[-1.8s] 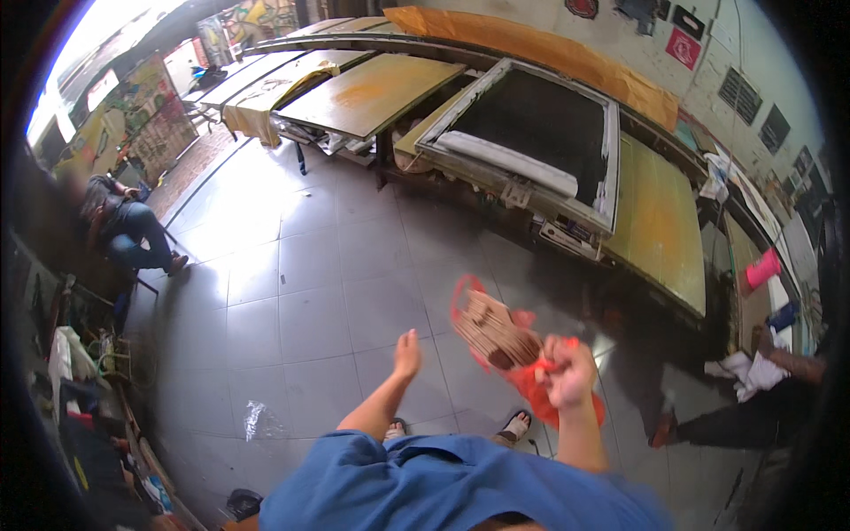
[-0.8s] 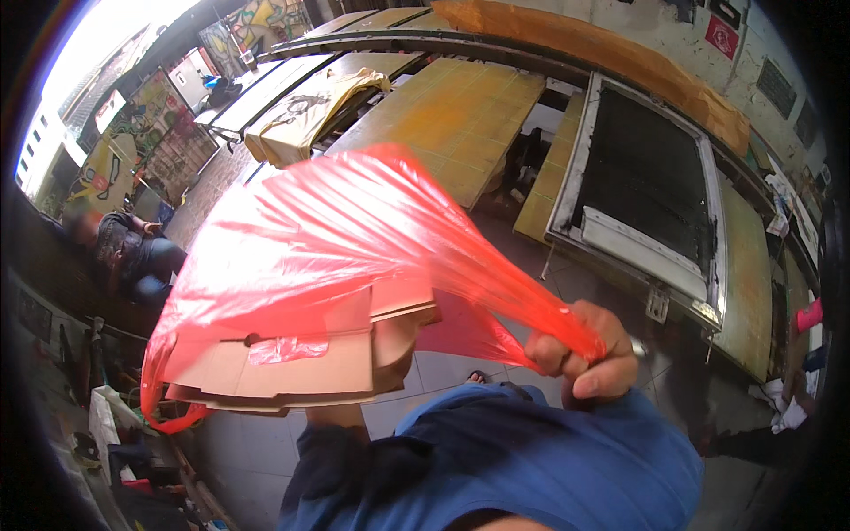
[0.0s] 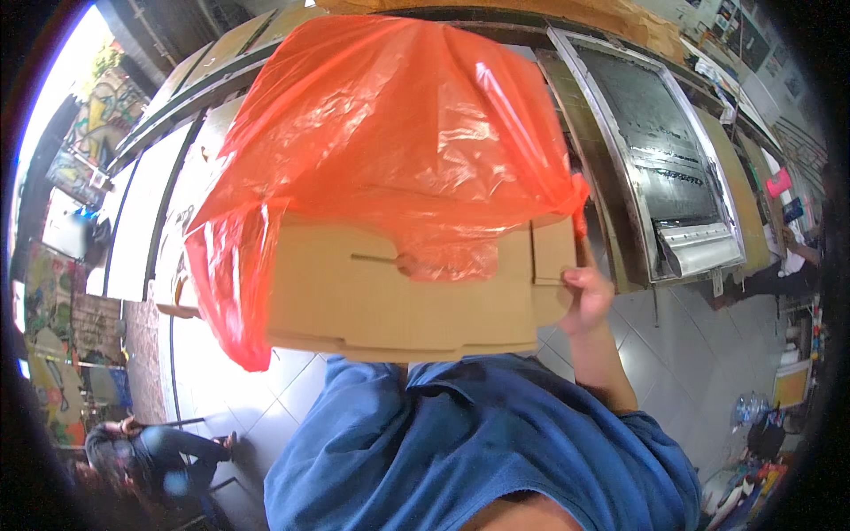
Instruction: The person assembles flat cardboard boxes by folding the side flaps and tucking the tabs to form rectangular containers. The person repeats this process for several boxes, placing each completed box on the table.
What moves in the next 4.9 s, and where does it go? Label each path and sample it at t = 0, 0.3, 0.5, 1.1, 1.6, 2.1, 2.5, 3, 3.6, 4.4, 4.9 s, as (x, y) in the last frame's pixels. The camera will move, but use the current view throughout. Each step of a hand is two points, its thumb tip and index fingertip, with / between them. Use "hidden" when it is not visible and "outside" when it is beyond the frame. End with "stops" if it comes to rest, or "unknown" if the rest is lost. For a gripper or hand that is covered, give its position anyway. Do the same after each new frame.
red plastic bag of flat cardboard blanks: (392, 173) (426, 153) (420, 156) (439, 167) stops
yellow T-shirt with bear print: (186, 226) (186, 226) (186, 226) (186, 226) (186, 226) (186, 226) (244, 232) (169, 231) (87, 345) (91, 240) (169, 229)
left hand: (433, 172)/(422, 181) (432, 165)/(429, 171) (434, 174)/(445, 177) (349, 329)/(391, 332) (196, 296)/(227, 283) (179, 176)/(183, 173) (211, 164)/(209, 166) (140, 167)/(144, 172) (87, 325)/(78, 302) (45, 195)/(46, 190) (139, 173)/(134, 164)
right hand: (579, 265)/(567, 213) (575, 188)/(560, 170) (565, 183)/(557, 183) (565, 280)/(586, 262) (405, 347)/(430, 318) (265, 187)/(277, 173) (319, 126)/(332, 110) (267, 99)/(277, 92) (82, 322)/(90, 307) (61, 146)/(70, 139) (186, 127)/(184, 107)

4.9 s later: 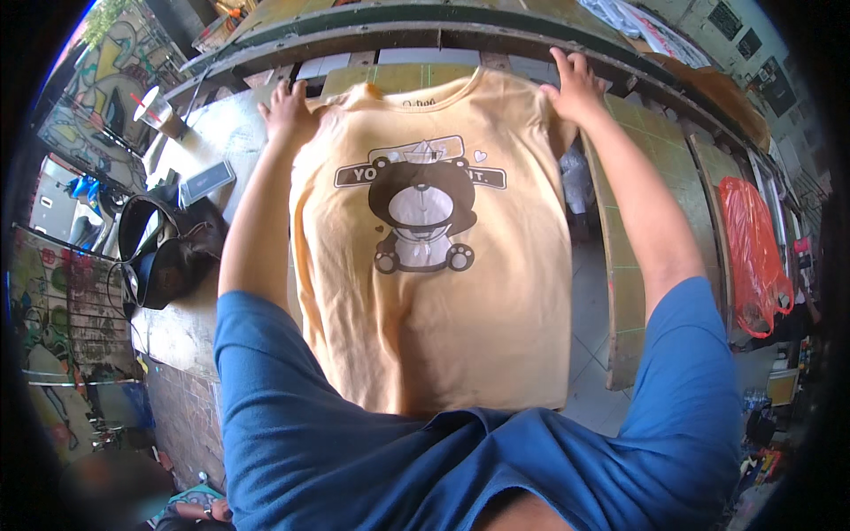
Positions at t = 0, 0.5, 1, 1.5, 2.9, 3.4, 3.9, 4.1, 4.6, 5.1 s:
red plastic bag of flat cardboard blanks: (753, 252) (753, 252) (753, 252) (753, 252) (753, 252) (753, 252) (774, 271) (778, 276) (783, 286) (789, 289)
yellow T-shirt with bear print: (428, 239) (431, 266) (426, 274) (449, 226) stops
brown cardboard folding box: hidden hidden hidden hidden hidden (792, 322) (775, 301) (782, 311) (778, 312) (785, 332)
left hand: (322, 107)/(299, 84) (293, 316)/(274, 299) (270, 385)/(274, 385) (389, 385)/(389, 381) (739, 185)/(737, 152) (798, 330)/(810, 313) (755, 307)/(755, 300) stops
right hand: (546, 83)/(555, 50) (562, 301)/(582, 261) (556, 348)/(547, 346) (588, 400)/(584, 395) unknown

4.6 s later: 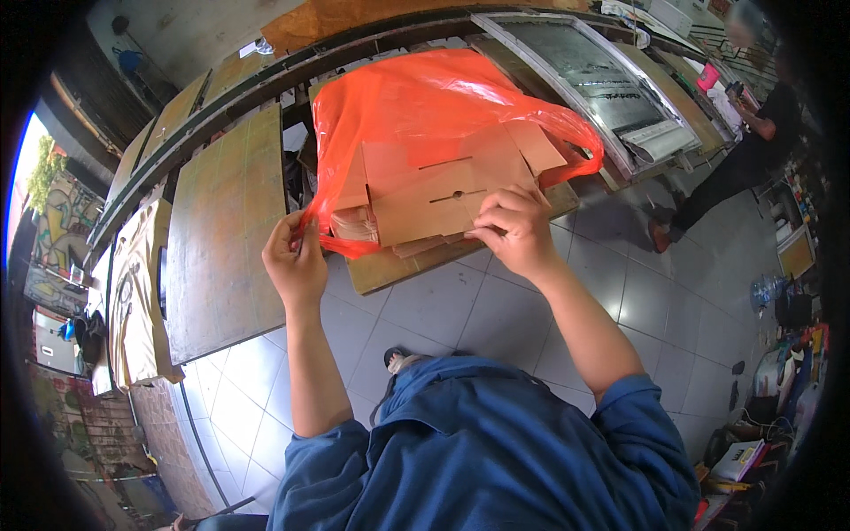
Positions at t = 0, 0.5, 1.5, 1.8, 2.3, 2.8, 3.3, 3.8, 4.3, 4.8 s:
red plastic bag of flat cardboard blanks: (428, 126) (417, 119) (423, 119) (411, 116) (412, 113) (420, 125) (413, 123) (407, 125) (377, 135) (563, 119)
brown cardboard folding box: (445, 179) (450, 207) (463, 248) (476, 256) (470, 259) (455, 245) (421, 243) (419, 297) (694, 104) (245, 151)
left hand: (311, 219)/(311, 214) (302, 224)/(294, 220) (356, 279)/(351, 261) (363, 251)/(356, 232) (355, 231)/(350, 217) (344, 227)/(338, 208) (351, 228)/(345, 213) (350, 241)/(352, 227) (362, 244)/(361, 233) (184, 281)/(196, 274)
right hand: (475, 228)/(486, 227) (511, 267)/(517, 270) (583, 317)/(602, 320) (630, 358)/(670, 344) (585, 349)/(600, 367) (510, 329)/(485, 299) (495, 311)/(477, 300) (524, 375)/(527, 376) unknown

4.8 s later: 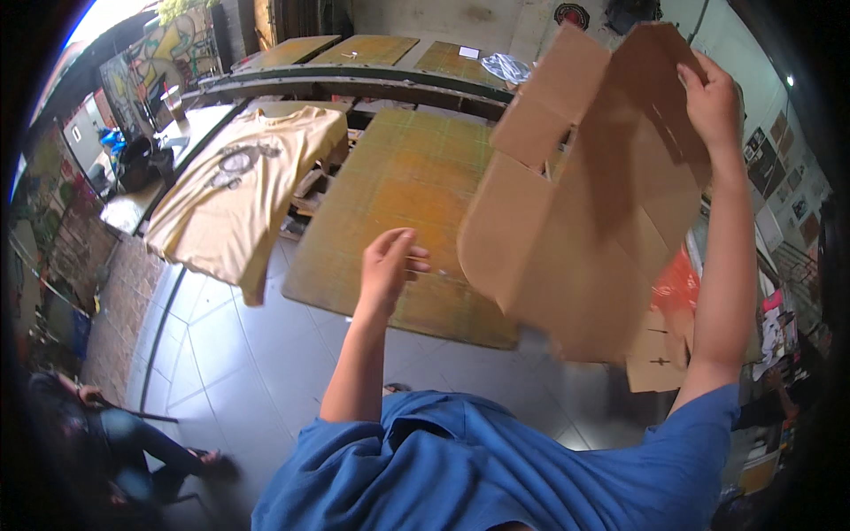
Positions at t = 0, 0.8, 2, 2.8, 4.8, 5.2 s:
brown cardboard folding box: (598, 199) (395, 226) (390, 245) (397, 251) (388, 246) (388, 251)
left hand: (409, 231)/(413, 231) (303, 287)/(330, 269) (331, 286)/(342, 263) (339, 318)/(347, 271) (309, 297)/(323, 250) (319, 275)/(327, 262)
right hand: (689, 62)/(695, 46) (446, 317)/(435, 291) (420, 328)/(413, 312) (495, 317)/(504, 302) (464, 310)/(471, 278) (460, 338)/(467, 278)

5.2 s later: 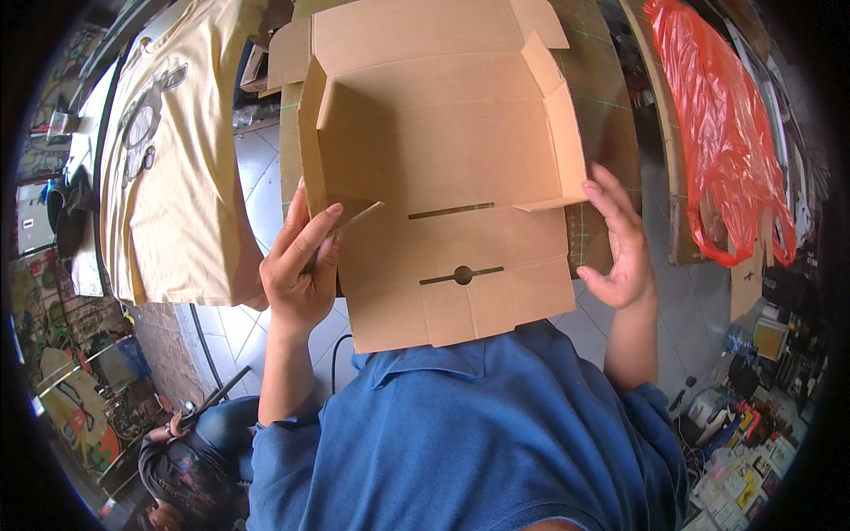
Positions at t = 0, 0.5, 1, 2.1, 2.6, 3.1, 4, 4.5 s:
brown cardboard folding box: (438, 157) (437, 156) (438, 154) (434, 116) (436, 122) (441, 156) stops
left hand: (331, 233)/(337, 211) (331, 235)/(339, 225) (318, 259)/(335, 215) (349, 229)/(347, 191) (400, 225)/(408, 212) (423, 287)/(419, 256) (328, 147)/(325, 148) (331, 141)/(327, 147)
right hand: (578, 276)/(584, 186) (584, 274)/(584, 183) (582, 269)/(586, 186) (541, 204)/(556, 182) (524, 215)/(511, 205) (527, 269)/(516, 244) (565, 128)/(560, 121) (559, 128)/(553, 123)

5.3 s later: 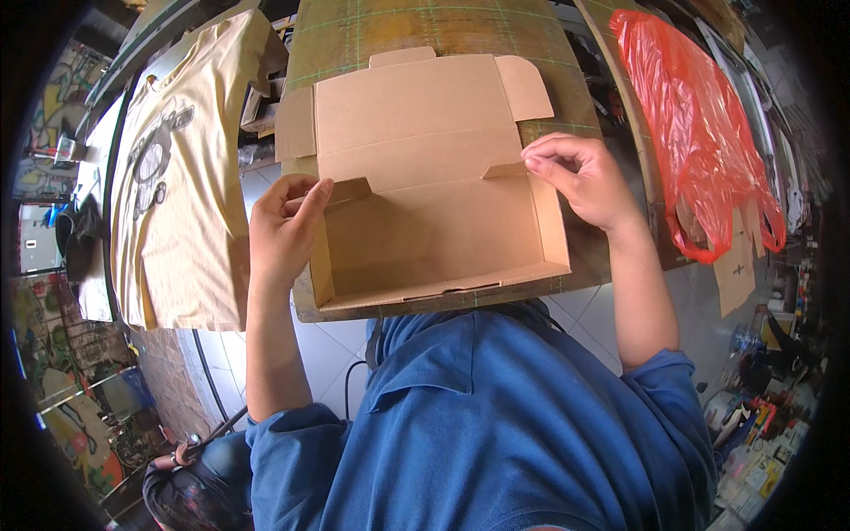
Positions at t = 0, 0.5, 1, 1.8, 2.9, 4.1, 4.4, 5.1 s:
brown cardboard folding box: (428, 190) (427, 190) (421, 199) (416, 203) (435, 243) (445, 249) (441, 243) (443, 201)
left hand: (327, 185)/(318, 186) (324, 181)/(300, 171) (331, 189)/(318, 178) (304, 217)/(304, 183) (292, 226)/(309, 199) (278, 244)/(316, 194) (257, 222)/(302, 181) (254, 84)/(272, 143)
right hand: (530, 164)/(525, 164) (526, 162)/(521, 161) (522, 175)/(515, 168) (542, 184)/(542, 177) (627, 182)/(572, 156) (604, 190)/(564, 170) (608, 175)/(562, 164) (600, 174)/(583, 155)

